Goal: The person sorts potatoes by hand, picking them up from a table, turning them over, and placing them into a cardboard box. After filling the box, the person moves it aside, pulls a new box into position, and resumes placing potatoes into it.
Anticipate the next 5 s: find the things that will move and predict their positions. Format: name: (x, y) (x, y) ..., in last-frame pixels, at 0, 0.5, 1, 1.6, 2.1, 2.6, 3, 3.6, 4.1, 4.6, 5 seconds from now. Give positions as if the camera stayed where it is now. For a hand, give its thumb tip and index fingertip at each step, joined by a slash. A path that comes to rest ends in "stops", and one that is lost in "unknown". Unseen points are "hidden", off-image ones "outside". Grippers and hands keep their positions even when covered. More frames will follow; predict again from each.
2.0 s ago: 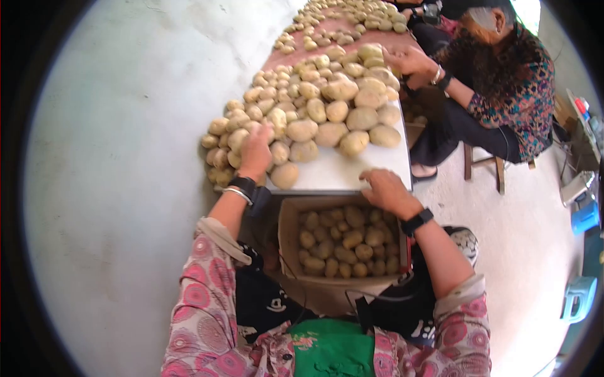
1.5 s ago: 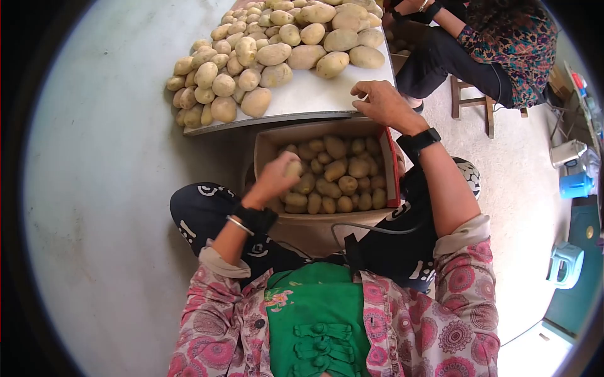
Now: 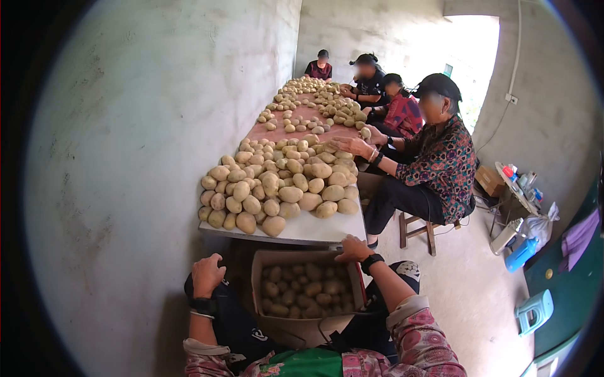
left hand: (223, 269)/(218, 260) (220, 268)/(215, 262) (227, 262)/(222, 259) (243, 261)/(239, 257) (242, 263)/(239, 256) (248, 265)/(244, 256) (248, 260)/(244, 252) (228, 273)/(224, 268) (227, 245)/(229, 241) (214, 222)/(215, 220) (192, 210)/(194, 211)
right hand: (337, 260)/(342, 247) (333, 273)/(344, 238) (332, 269)/(343, 239) (335, 268)/(343, 240) (338, 256)/(343, 246) (337, 250)/(339, 249) (336, 251)/(340, 246) (336, 257)/(343, 245) (335, 259)/(344, 245) (334, 259)/(341, 246) (332, 251)/(339, 243)

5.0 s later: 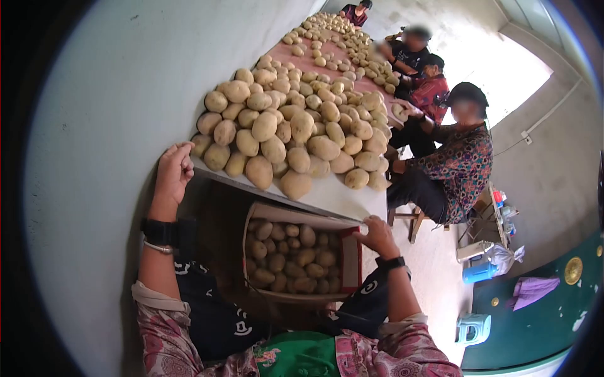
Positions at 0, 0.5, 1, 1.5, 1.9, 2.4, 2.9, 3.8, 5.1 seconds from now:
large oval tan potato: (324, 148) (323, 150) (331, 136) (377, 258) (350, 263) (324, 257) hidden hidden hidden
oval pale potato: (264, 126) (264, 126) (264, 126) (264, 126) (264, 126) (264, 126) (264, 126) (284, 116) (413, 276)
left hand: (188, 144)/(190, 145) (188, 143)/(191, 143) (188, 141)/(192, 140) (188, 143)/(191, 140) (189, 146)/(191, 145) (191, 144)/(192, 143) (201, 150)/(202, 146) (204, 153)/(206, 147) unknown
right hand: (356, 233)/(365, 224) (329, 160)/(335, 137) (326, 153)/(334, 134) (394, 248)/(377, 241) (346, 263)/(348, 254) (321, 266)/(323, 255) (283, 110)/(295, 81) (283, 125)/(292, 107) (424, 273)/(414, 265)

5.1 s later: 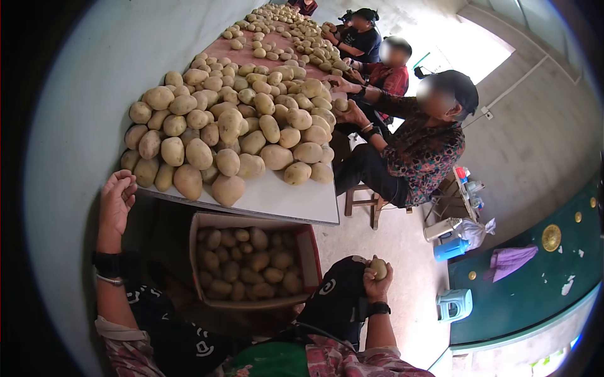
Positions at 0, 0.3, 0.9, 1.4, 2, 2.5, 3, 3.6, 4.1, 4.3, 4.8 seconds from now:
oval pale potato: (377, 268) (377, 265) (378, 264) (378, 264) (378, 263) (376, 262) (366, 258) hidden hidden hidden hidden

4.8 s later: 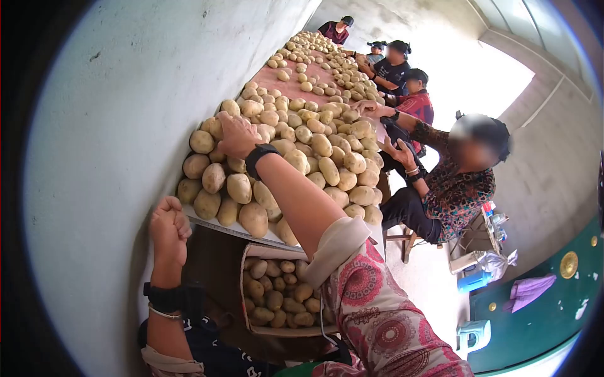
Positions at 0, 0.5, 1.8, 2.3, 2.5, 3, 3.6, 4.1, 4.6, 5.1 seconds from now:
oblong tan potato: (217, 127) (396, 201) hidden hidden hidden hidden hidden hidden hidden hidden
rounded tan potato: (293, 202) (293, 202) (293, 202) (291, 200) (302, 201) (299, 301) (297, 303) hidden hidden hidden
knobbly yellow potato: (296, 162) (296, 162) (296, 162) (296, 162) (296, 162) (296, 162) (296, 162) (296, 162) (291, 164) (368, 280)
right hand: (224, 144)/(222, 121) (391, 204)/(374, 183) (298, 264)/(296, 246) (285, 211)/(289, 189) (300, 209)/(305, 188) (299, 291)/(292, 286) (305, 294)/(298, 288) (303, 181)/(315, 157) (288, 183)/(289, 157) (371, 278)/(366, 261)

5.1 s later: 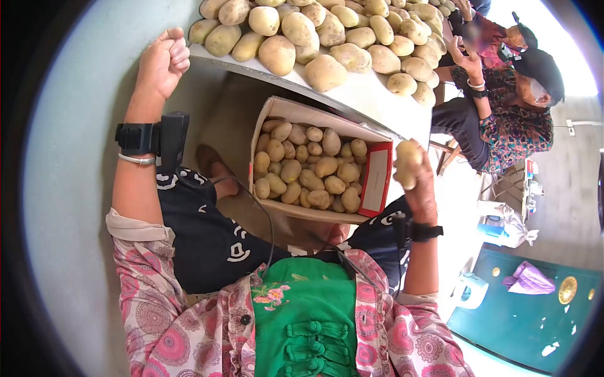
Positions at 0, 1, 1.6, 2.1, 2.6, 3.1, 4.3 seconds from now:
long pale potato: (298, 28) (298, 28) (296, 23) (349, 156) (274, 135) hidden hidden
left hand: (180, 41)/(182, 30) (176, 41)/(177, 31) (175, 44)/(174, 35) (180, 43)/(182, 30) (175, 33)/(182, 24) (177, 30)/(184, 27) (199, 33)/(205, 30)
right hand: (414, 159)/(411, 139) (343, 96)/(349, 84) (283, 38)/(301, 12) (347, 161)/(339, 148) (288, 143)/(296, 130) (275, 66)/(279, 43) outside

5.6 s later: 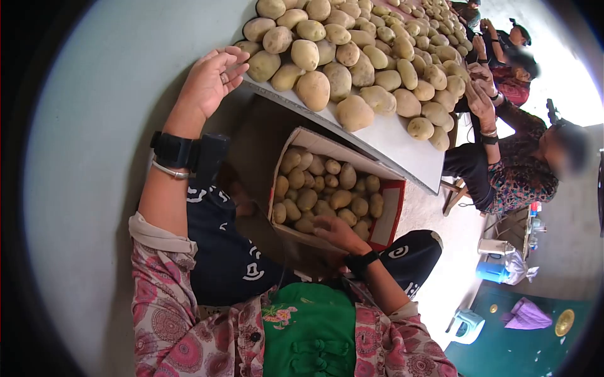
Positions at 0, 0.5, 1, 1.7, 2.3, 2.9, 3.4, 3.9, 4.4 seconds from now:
smooth yellow potato: (305, 55) (305, 55) (310, 54) (377, 221) hidden hidden hidden hidden hidden
dusty brownish potato: hidden hidden hidden hidden (245, 50) (245, 50) (265, 30) (275, 31) (342, 84)
left hand: (231, 56)/(237, 51) (232, 59)/(238, 52) (226, 55)/(236, 49) (233, 59)/(238, 54) (228, 54)/(231, 46) (302, 56)/(309, 25) (285, 51)/(300, 27) (295, 22)/(285, 17) (365, 72)/(360, 82)
right hand: (316, 231)/(316, 219) (327, 96)/(335, 71) (302, 70)/(317, 46) (374, 220)/(373, 212) (435, 164)/(438, 164) (443, 162)/(439, 173) stops

